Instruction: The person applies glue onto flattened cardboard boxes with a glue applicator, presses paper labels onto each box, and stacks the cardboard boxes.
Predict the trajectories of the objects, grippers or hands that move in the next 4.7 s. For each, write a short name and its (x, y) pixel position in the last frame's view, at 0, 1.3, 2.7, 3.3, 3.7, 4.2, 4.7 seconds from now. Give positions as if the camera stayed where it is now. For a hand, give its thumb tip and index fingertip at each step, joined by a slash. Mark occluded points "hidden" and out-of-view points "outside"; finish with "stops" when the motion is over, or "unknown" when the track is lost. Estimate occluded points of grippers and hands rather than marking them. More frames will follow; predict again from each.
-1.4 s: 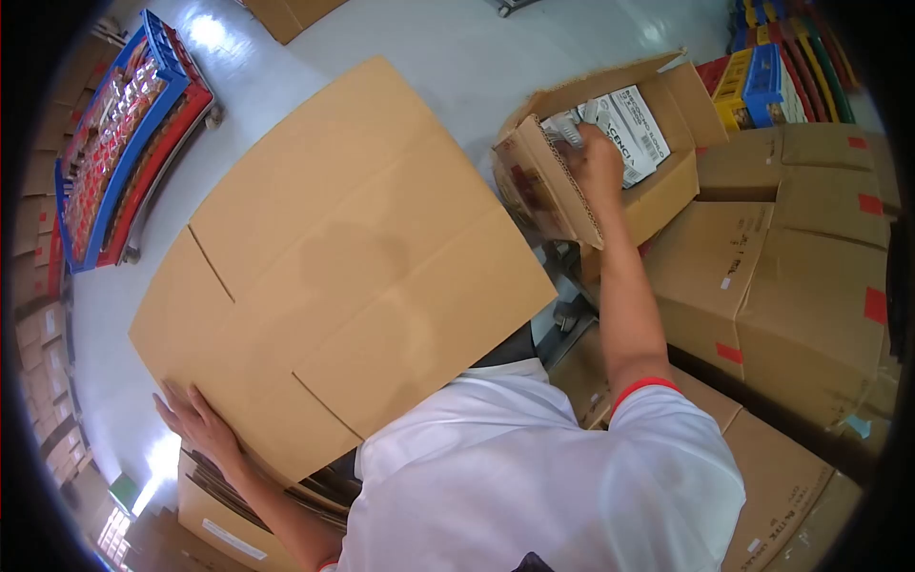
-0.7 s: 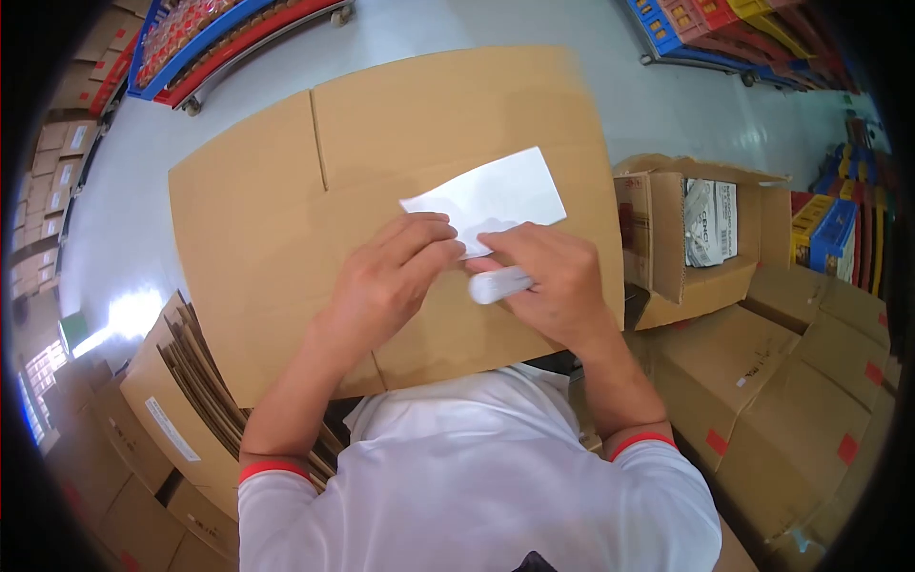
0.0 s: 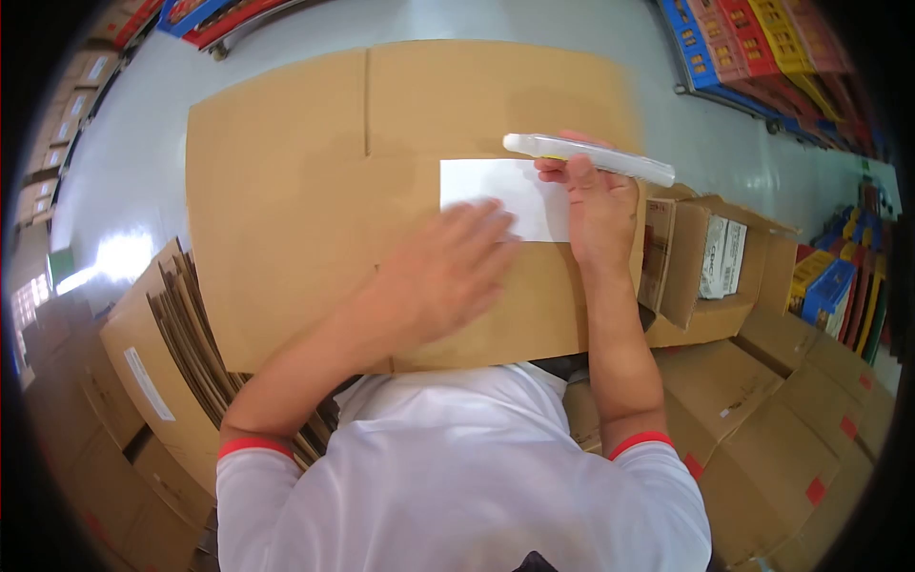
translucent glue applicator tube: (589, 157) (481, 228) (656, 183) (672, 232) (515, 221) (616, 230) (661, 250)
left hand: (492, 292)/(511, 245) (524, 311)/(534, 265) (542, 301)/(561, 234) (490, 213)/(494, 199) (467, 203)/(474, 184) (471, 208)/(474, 186) (479, 210)/(485, 188)
right hand: (566, 153)/(559, 134) (446, 242)/(447, 229) (630, 176)/(634, 168) (637, 225)/(641, 216) (469, 235)/(477, 221) (578, 229)/(586, 225) (631, 242)/(638, 231)

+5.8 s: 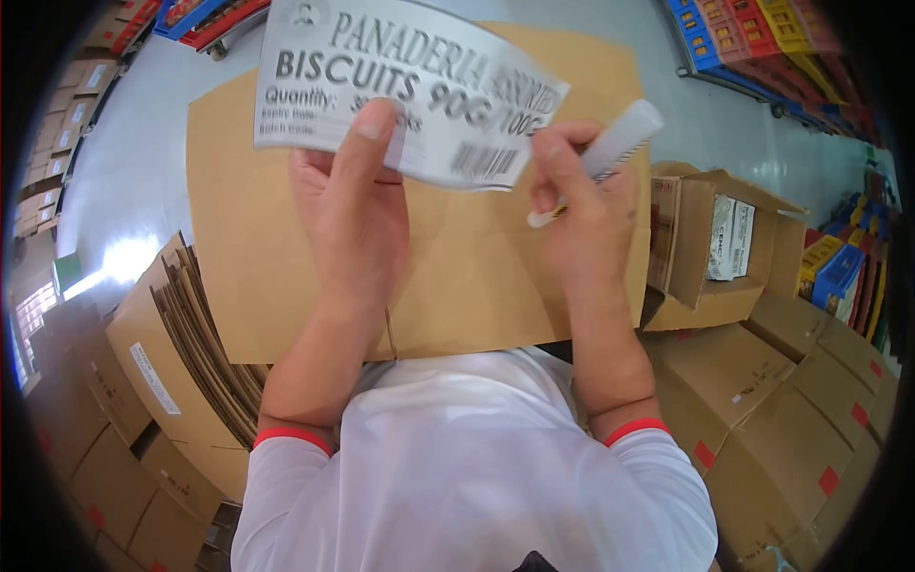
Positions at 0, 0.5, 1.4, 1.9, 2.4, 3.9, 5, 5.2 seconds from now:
translucent glue applicator tube: (598, 162) (642, 172) (630, 155) (414, 169) (636, 196) (657, 182) (608, 151) (678, 162)
flattened cardboard box: (417, 193) (417, 193) (417, 193) (417, 193) (417, 193) (367, 184) (186, 396) (170, 402)
white paper biscuit label: (407, 93) (537, 177) (531, 179) (531, 179) (531, 179) (480, 155) (153, 377) (150, 378)
left hand: (370, 111)/(353, 72) (463, 184)/(448, 180) (460, 201)/(467, 143) (405, 163)/(410, 111) (460, 225)/(467, 166) (142, 296)/(143, 288) (242, 497)/(253, 521) (169, 425)/(155, 437)
right hand: (544, 131)/(538, 144) (615, 177)/(620, 176) (628, 166)/(642, 133) (425, 201)/(425, 166) (637, 189)/(647, 169) (672, 179)/(668, 132) (629, 126)/(595, 91) (703, 140)/(673, 103)

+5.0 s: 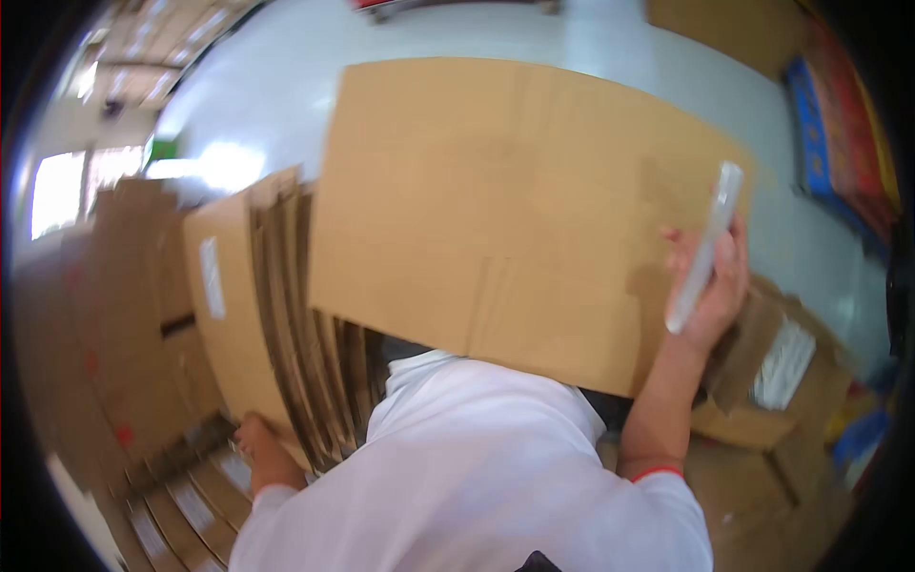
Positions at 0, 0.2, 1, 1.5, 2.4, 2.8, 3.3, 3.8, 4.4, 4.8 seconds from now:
translucent glue applicator tube: (706, 247) (759, 276) (765, 325) (783, 343) (730, 292) (683, 214) (635, 260) (595, 235) (635, 211) (629, 192)
white paper biscuit label: hidden hidden (754, 323) (755, 343) (613, 247) (609, 242) (619, 242) stops
left hand: (243, 415)/(241, 440) (209, 324)/(190, 328) (375, 176)/(380, 150) (387, 178)/(393, 152) (554, 248)/(574, 247) (547, 262)/(577, 251) (599, 358)/(625, 304) (595, 356)/(619, 311) (607, 354)/(632, 303) (611, 350)/(632, 305)
right hand: (729, 232)/(712, 190) (784, 264)/(772, 221) (754, 325)/(769, 327) (778, 337)/(783, 341) (768, 296)/(720, 266) (668, 203)/(678, 187) (597, 258)/(605, 238) (562, 234)/(568, 227) (597, 209)/(607, 200) (596, 192)/(602, 185)

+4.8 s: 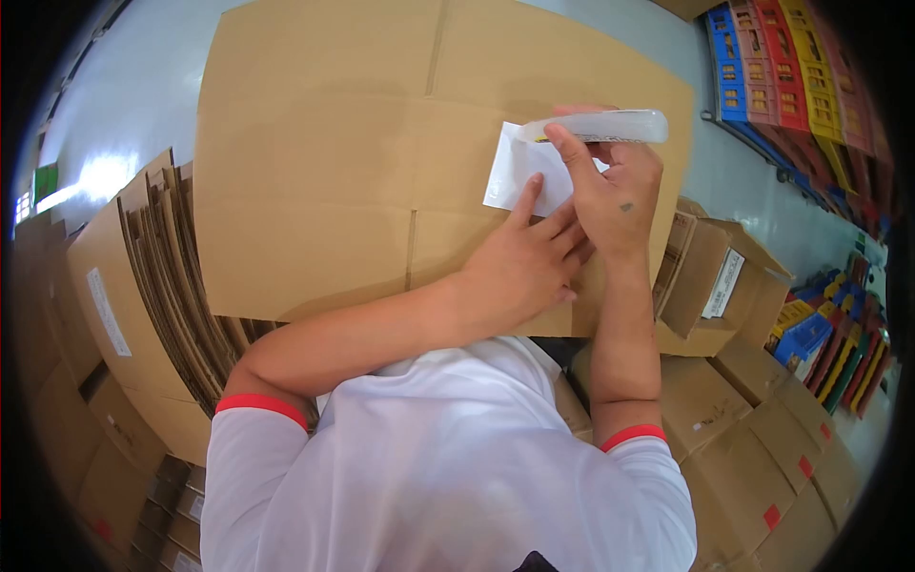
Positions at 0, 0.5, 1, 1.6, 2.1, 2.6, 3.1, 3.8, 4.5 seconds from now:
translucent glue applicator tube: (595, 127) (695, 191) (687, 211) (688, 236) (577, 205) (681, 253) (684, 264) (666, 189) (675, 201)
white paper biscuit label: (550, 173) (550, 173) (550, 173) (550, 173) (550, 173) (550, 173) (548, 178) (507, 44) (583, 178)
left hand: (570, 294)/(586, 245) (578, 292)/(610, 234) (574, 262)/(598, 208) (527, 167)/(545, 152) (525, 170)/(543, 157) (533, 179)/(555, 164) (574, 240)/(594, 204) (545, 49)/(525, 0) (527, 169)/(513, 161)
right hand: (556, 127)/(561, 119) (677, 179)/(678, 174) (661, 203)/(667, 192) (660, 222)/(666, 206) (532, 207)/(540, 199) (659, 246)/(663, 241) (647, 255)/(660, 241) (645, 153)/(629, 147) (654, 201)/(656, 198)

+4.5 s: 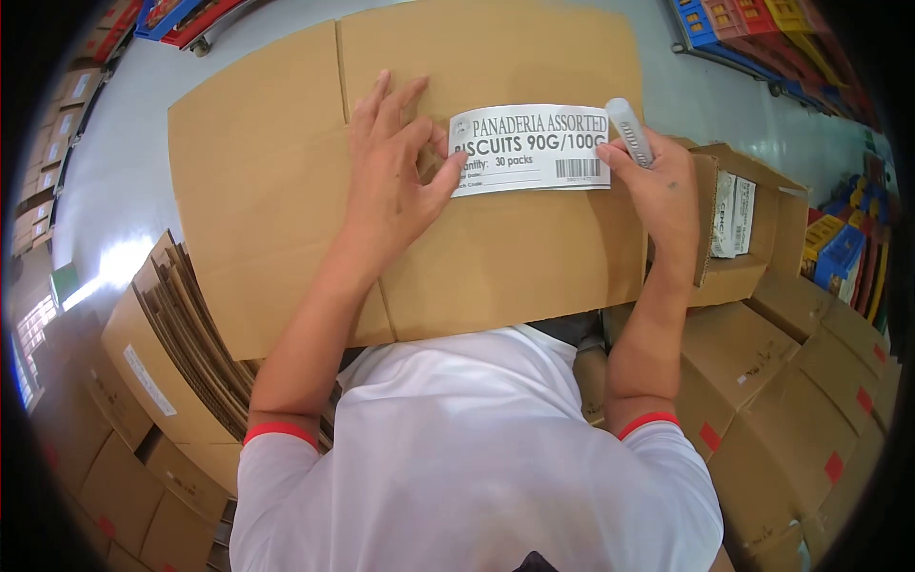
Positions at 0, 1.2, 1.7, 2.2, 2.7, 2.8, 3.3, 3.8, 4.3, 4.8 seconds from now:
translucent glue applicator tube: (632, 139) (576, 142) (568, 139) (580, 183) (670, 171) (670, 174) (656, 172) (675, 178) (579, 132) (566, 125)
flattened cardboard box: (407, 169) (407, 169) (407, 169) (407, 169) (407, 169) (407, 169) (409, 176) (362, 187) (246, 238) (213, 415)
white paper biscuit label: (529, 147) (519, 152) (519, 152) (519, 152) (519, 152) (519, 152) (520, 153) (500, 151) (285, 191) (158, 378)
left hand: (453, 158)/(435, 155) (446, 159)/(435, 103) (431, 151)/(434, 101) (442, 281)/(455, 219) (610, 204)/(618, 125) (616, 239)/(633, 165) (232, 207)/(186, 190) (152, 251)/(153, 240) (121, 416)/(113, 409) (261, 512)/(272, 519)
right hand: (606, 145)/(612, 142) (577, 148)/(586, 123) (566, 127)/(578, 114) (575, 172)/(585, 148) (691, 150)/(672, 131) (694, 153)/(676, 133) (670, 156)/(663, 135) (704, 165)/(684, 125) (587, 100)/(557, 82) (573, 93)/(554, 82)

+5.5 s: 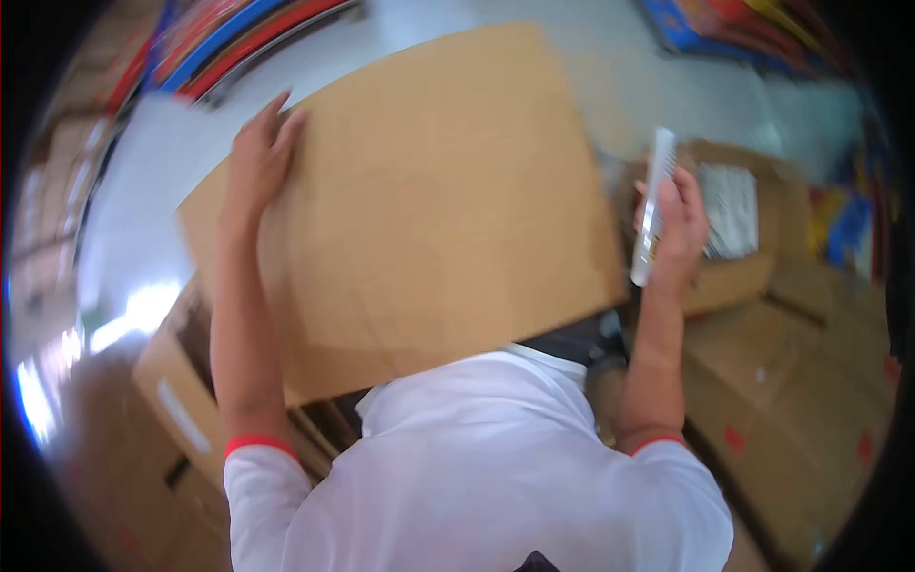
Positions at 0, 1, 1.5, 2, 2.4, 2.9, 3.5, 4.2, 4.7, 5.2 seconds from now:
translucent glue applicator tube: (653, 206) (701, 193) (693, 184) (693, 182) (724, 189) (590, 259) (693, 218) (645, 207) (584, 180) (635, 145)
white paper label: hidden (688, 212) (688, 192) (689, 192) (697, 212) (638, 169) (601, 199) (573, 201) (514, 208) (495, 202)
left hand: (299, 114)/(287, 99) (358, 103)/(351, 88) (357, 105)/(350, 88) (358, 104)/(349, 88) (350, 107)/(343, 89) (420, 146)/(410, 99) (469, 203)/(471, 190) (540, 294)/(561, 264) (537, 302)/(552, 260) (531, 303)/(543, 248)
right hand: (665, 182)/(657, 168) (686, 201)/(709, 194) (686, 192)/(700, 191) (686, 190)/(700, 188) (709, 195)/(722, 196) (598, 228)/(611, 227) (695, 186)/(652, 176) (710, 201)/(644, 179) (632, 144)/(570, 157) (692, 133)/(631, 125)

